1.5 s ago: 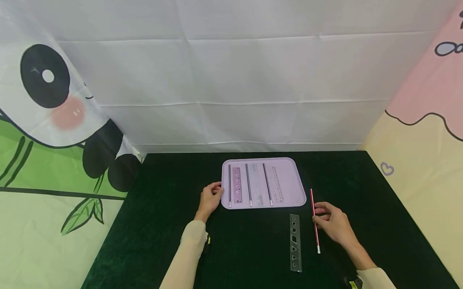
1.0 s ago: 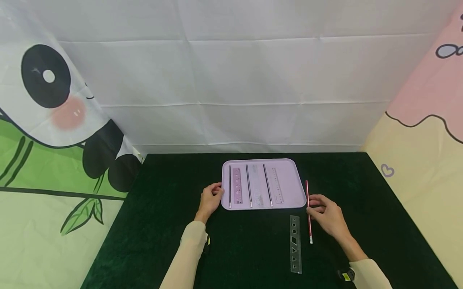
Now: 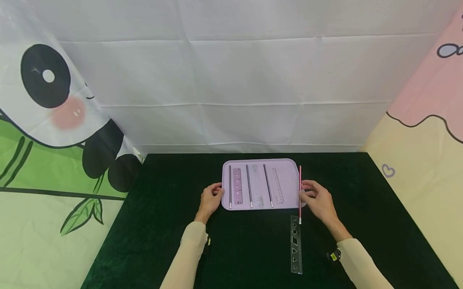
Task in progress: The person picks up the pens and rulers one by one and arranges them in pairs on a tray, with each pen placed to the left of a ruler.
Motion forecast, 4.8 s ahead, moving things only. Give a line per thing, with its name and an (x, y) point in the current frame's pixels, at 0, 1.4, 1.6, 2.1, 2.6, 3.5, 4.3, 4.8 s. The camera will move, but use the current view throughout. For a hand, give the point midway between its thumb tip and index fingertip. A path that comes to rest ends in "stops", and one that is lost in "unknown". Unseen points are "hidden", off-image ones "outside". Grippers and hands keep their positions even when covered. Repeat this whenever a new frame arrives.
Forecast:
red pencil: (300, 194) (293, 180) (291, 180) (289, 182) stops
right hand: (294, 188) (286, 173) (285, 174) (282, 177) stops

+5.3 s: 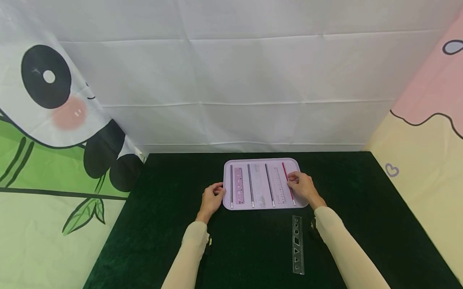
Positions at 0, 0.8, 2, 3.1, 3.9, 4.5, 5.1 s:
right hand: (281, 179) (284, 182) (291, 195) (293, 215) (294, 231) (290, 237) (291, 237)

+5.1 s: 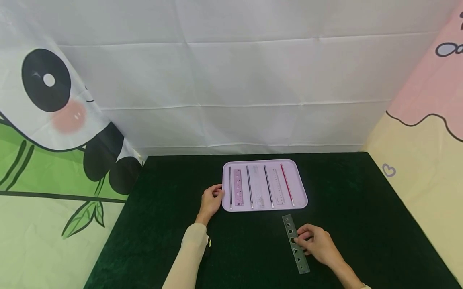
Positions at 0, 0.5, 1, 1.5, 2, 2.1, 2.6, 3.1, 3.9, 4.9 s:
clear stencil ruler: (295, 243) (296, 239) (297, 232) (298, 222) (297, 212) (296, 210) (297, 200) (297, 193) (298, 185) (296, 184)
right hand: (290, 237) (290, 233) (292, 225) (292, 217) (292, 208) (292, 206) (293, 196) (293, 190) (295, 181) (291, 178)

